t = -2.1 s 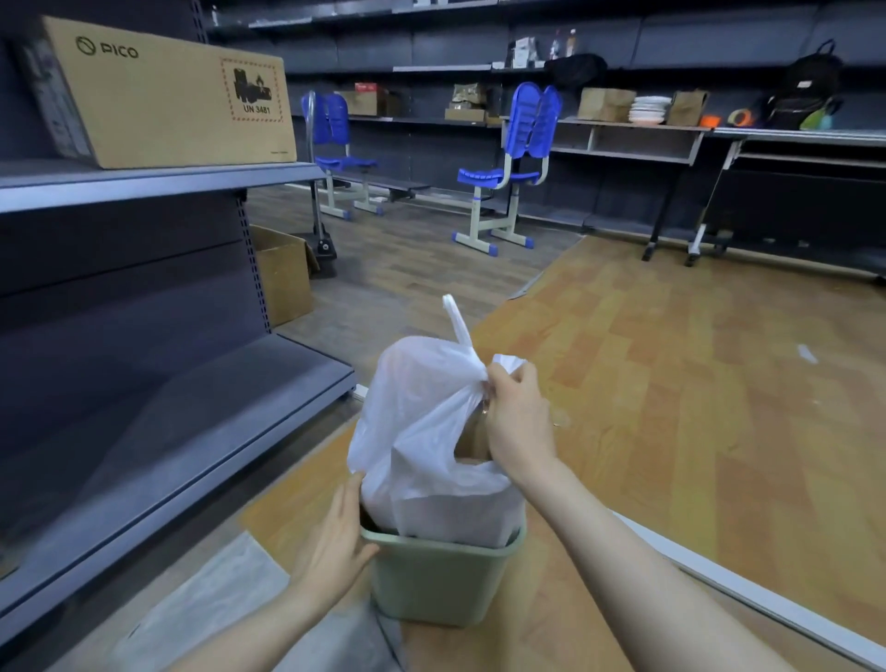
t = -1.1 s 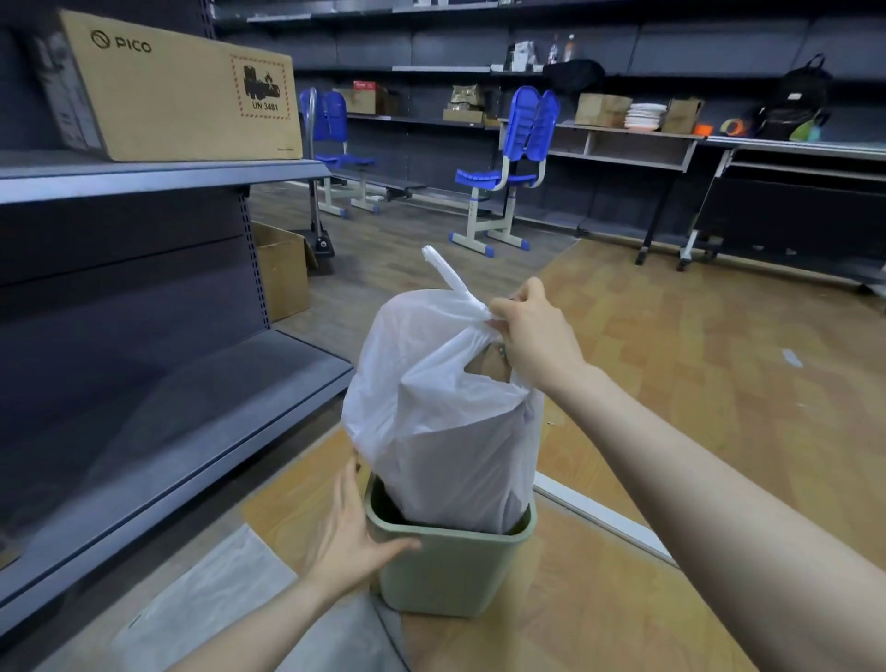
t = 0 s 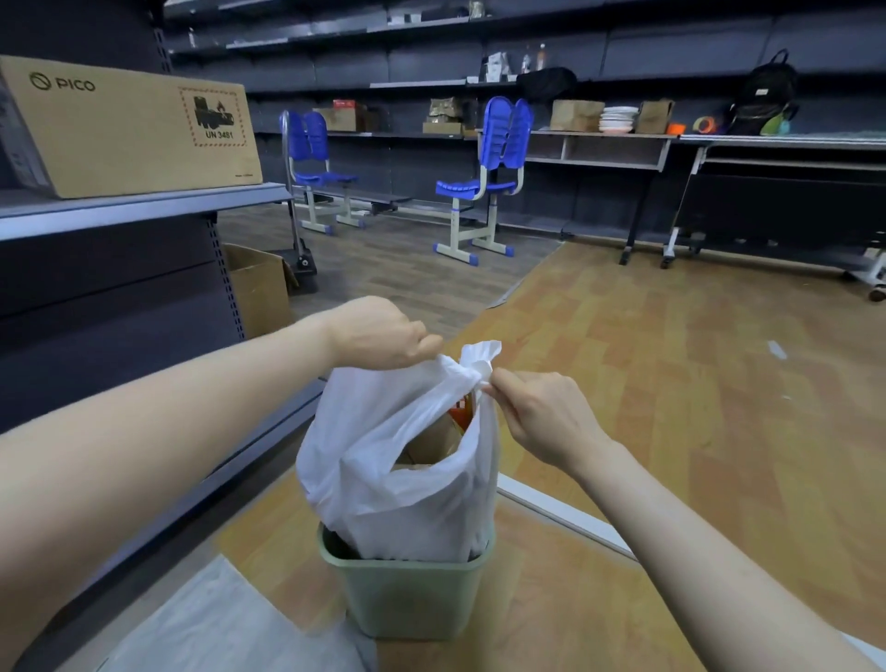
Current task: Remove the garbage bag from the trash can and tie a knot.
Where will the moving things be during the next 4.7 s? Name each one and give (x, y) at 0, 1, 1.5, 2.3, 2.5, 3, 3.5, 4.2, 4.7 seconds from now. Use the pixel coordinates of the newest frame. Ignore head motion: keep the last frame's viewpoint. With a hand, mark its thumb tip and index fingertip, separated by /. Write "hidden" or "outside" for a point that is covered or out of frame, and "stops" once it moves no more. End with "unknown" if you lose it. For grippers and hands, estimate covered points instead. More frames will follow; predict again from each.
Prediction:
white plastic garbage bag: (401, 464) (415, 432) (405, 444) (432, 443) (432, 447) (415, 469) (387, 411) (359, 455) (369, 454)
left hand: (414, 338)/(419, 335) (423, 295)/(424, 302) (399, 314)/(389, 317) (354, 278)/(347, 277) (343, 269)/(341, 279) (389, 292)/(408, 326) (375, 228)/(385, 259) (380, 299)/(395, 321) (371, 319)/(388, 296)
right hand: (493, 382)/(515, 403) (491, 352)/(503, 368) (470, 354)/(488, 369) (485, 328)/(495, 343) (478, 327)/(491, 349) (443, 312)/(451, 338) (442, 249)/(435, 283) (423, 347)/(411, 354) (392, 325)/(394, 356)

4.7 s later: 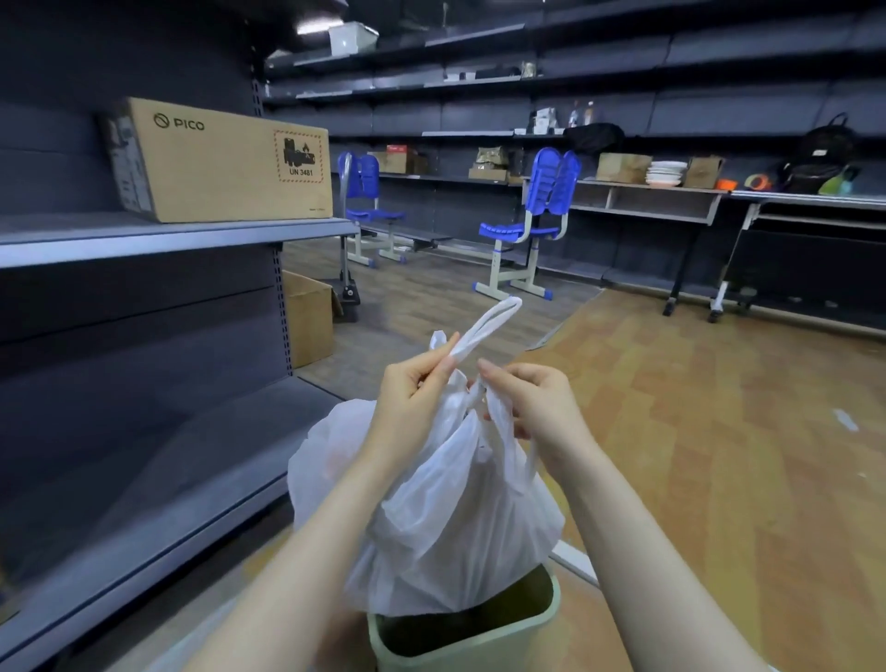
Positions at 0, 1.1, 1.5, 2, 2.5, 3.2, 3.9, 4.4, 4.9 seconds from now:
white plastic garbage bag: (443, 499) (442, 510) (443, 513) (437, 515) (438, 515) (432, 510) stops
left hand: (453, 356)/(472, 334) (456, 358)/(462, 368) (470, 370)/(482, 380) (469, 386)/(451, 374) (447, 364)/(437, 356) (460, 364)/(455, 354) (455, 372)/(457, 369) (451, 377)/(459, 347) (457, 374)/(464, 356)
right hand: (474, 364)/(473, 396) (483, 363)/(465, 370) (485, 375)/(468, 394) (470, 365)/(452, 370) (453, 393)/(438, 391) (454, 394)/(457, 393) (462, 390)/(454, 387) (469, 388)/(459, 392) (466, 392)/(452, 383)

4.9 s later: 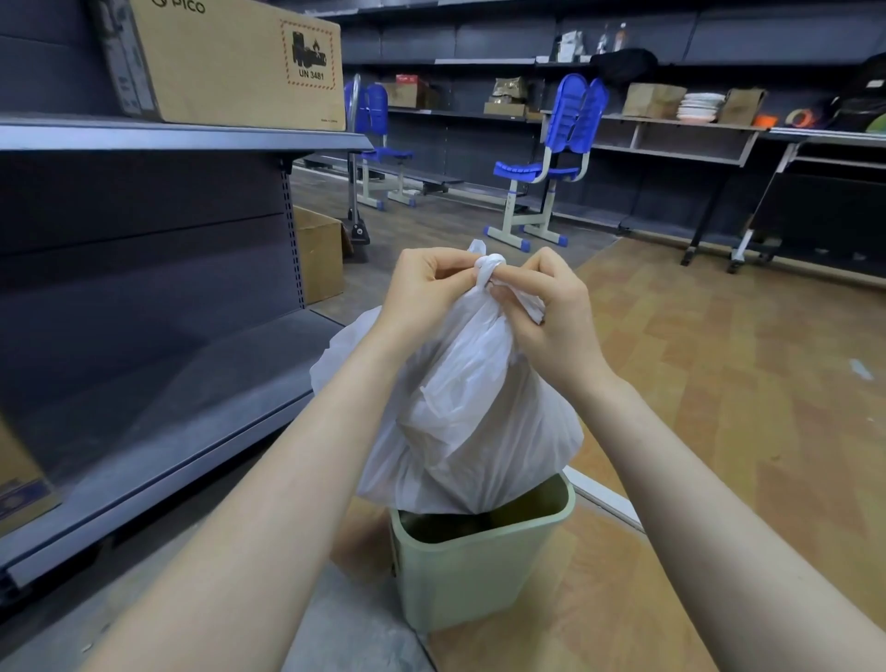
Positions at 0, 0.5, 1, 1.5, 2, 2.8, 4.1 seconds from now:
white plastic garbage bag: (460, 405) (461, 406) (461, 404) (458, 404) (457, 409) (453, 409) (452, 423)
left hand: (490, 268)/(496, 250) (478, 262)/(481, 281) (480, 273)/(489, 282) (485, 275)/(477, 298) (488, 284)/(490, 289) (453, 294)/(461, 299) (421, 320)/(435, 319)
right hand: (498, 287)/(483, 278) (496, 286)/(485, 279) (496, 285)/(486, 276) (491, 291)/(481, 281) (499, 291)/(511, 295) (533, 346)/(551, 350) (490, 340)/(516, 362)

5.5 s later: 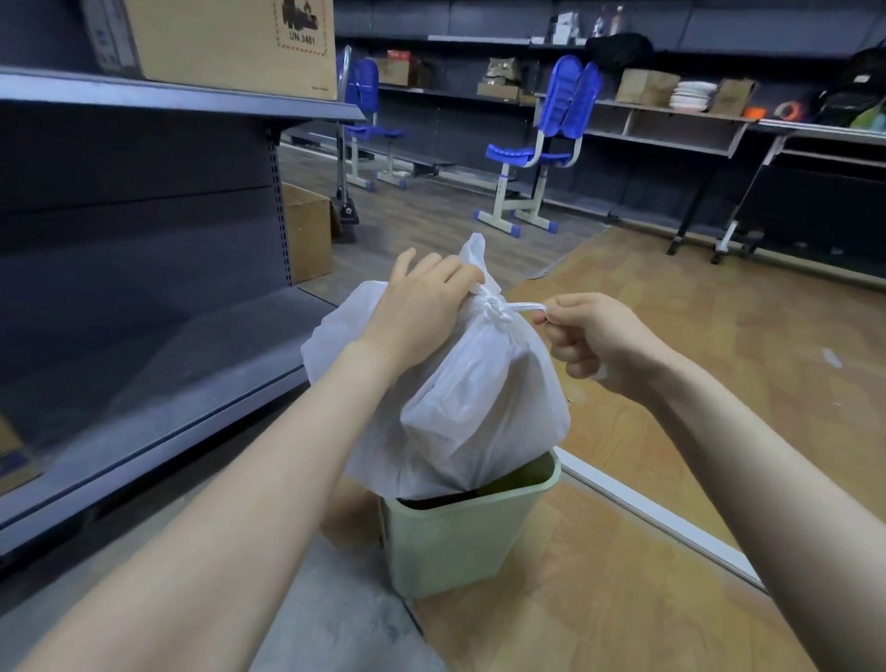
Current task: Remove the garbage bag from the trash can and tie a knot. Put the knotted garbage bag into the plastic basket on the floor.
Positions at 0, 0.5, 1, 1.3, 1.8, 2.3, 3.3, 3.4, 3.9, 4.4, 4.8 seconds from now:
white plastic garbage bag: (450, 394) (453, 400) (450, 394) (450, 391) (443, 384) (446, 310) outside outside outside hidden hidden
left hand: (446, 293)/(459, 289) (423, 303)/(443, 306) (430, 294)/(445, 307) (445, 300)/(448, 303) (448, 276)/(451, 268) (436, 242)/(424, 253) outside outside unknown
right hand: (545, 313)/(544, 329) (518, 323)/(562, 343) (504, 313)/(542, 338) (512, 299)/(535, 332) (471, 313)/(479, 298) (502, 329)/(495, 285) outside outside outside unknown

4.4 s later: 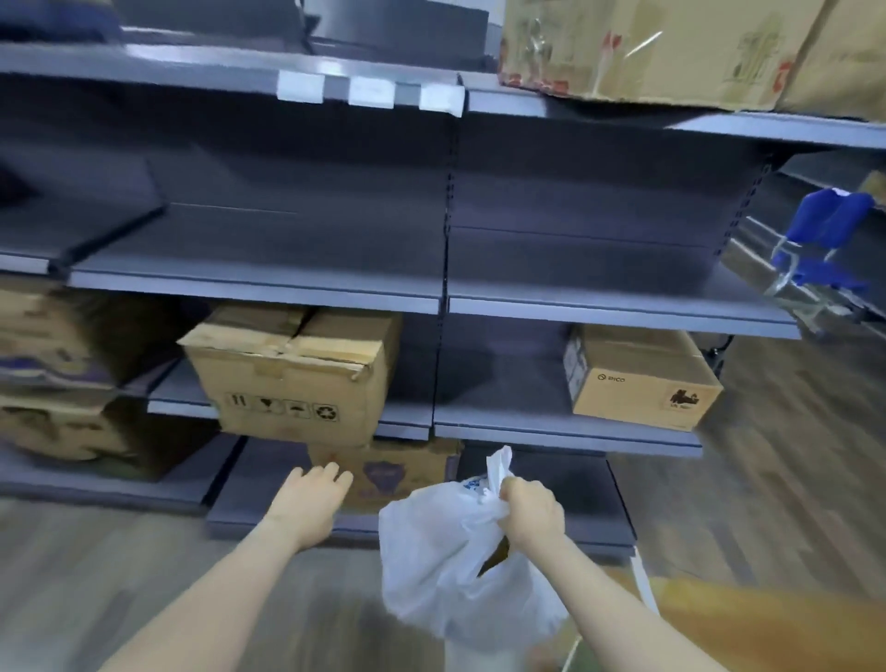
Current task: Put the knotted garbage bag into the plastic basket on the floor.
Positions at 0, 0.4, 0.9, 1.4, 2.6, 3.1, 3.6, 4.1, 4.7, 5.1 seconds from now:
white plastic garbage bag: (464, 561) (297, 564) (67, 552) outside outside outside outside outside outside outside
left hand: (331, 495)/(344, 470) (76, 542)/(93, 498) outside outside outside outside outside outside outside outside
right hand: (517, 511)/(508, 500) (325, 471)/(314, 458) (99, 461)/(93, 450) outside outside outside outside outside outside outside

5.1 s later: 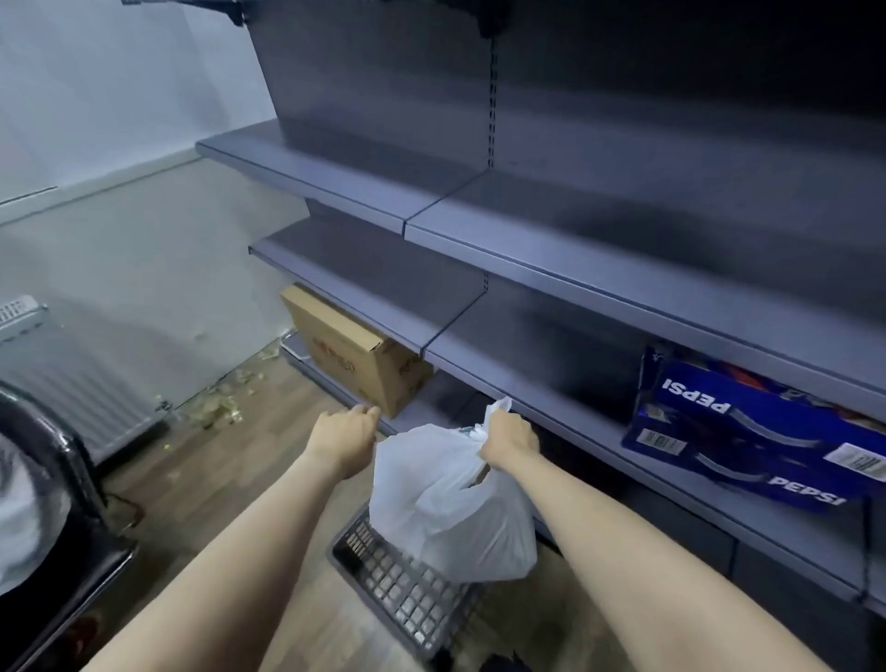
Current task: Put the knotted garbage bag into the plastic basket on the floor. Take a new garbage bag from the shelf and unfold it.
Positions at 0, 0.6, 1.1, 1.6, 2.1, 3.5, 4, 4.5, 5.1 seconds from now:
white plastic garbage bag: (450, 502) (420, 432) (407, 447) (414, 482) (421, 514) hidden hidden hidden hidden
left hand: (371, 430)/(369, 418) (336, 401)/(344, 395) (350, 396)/(357, 392) (367, 429)/(373, 426) (377, 432)/(383, 429) outside outside unknown
right hand: (500, 449)/(503, 425) (456, 432)/(458, 426) (429, 453)/(439, 464) unknown

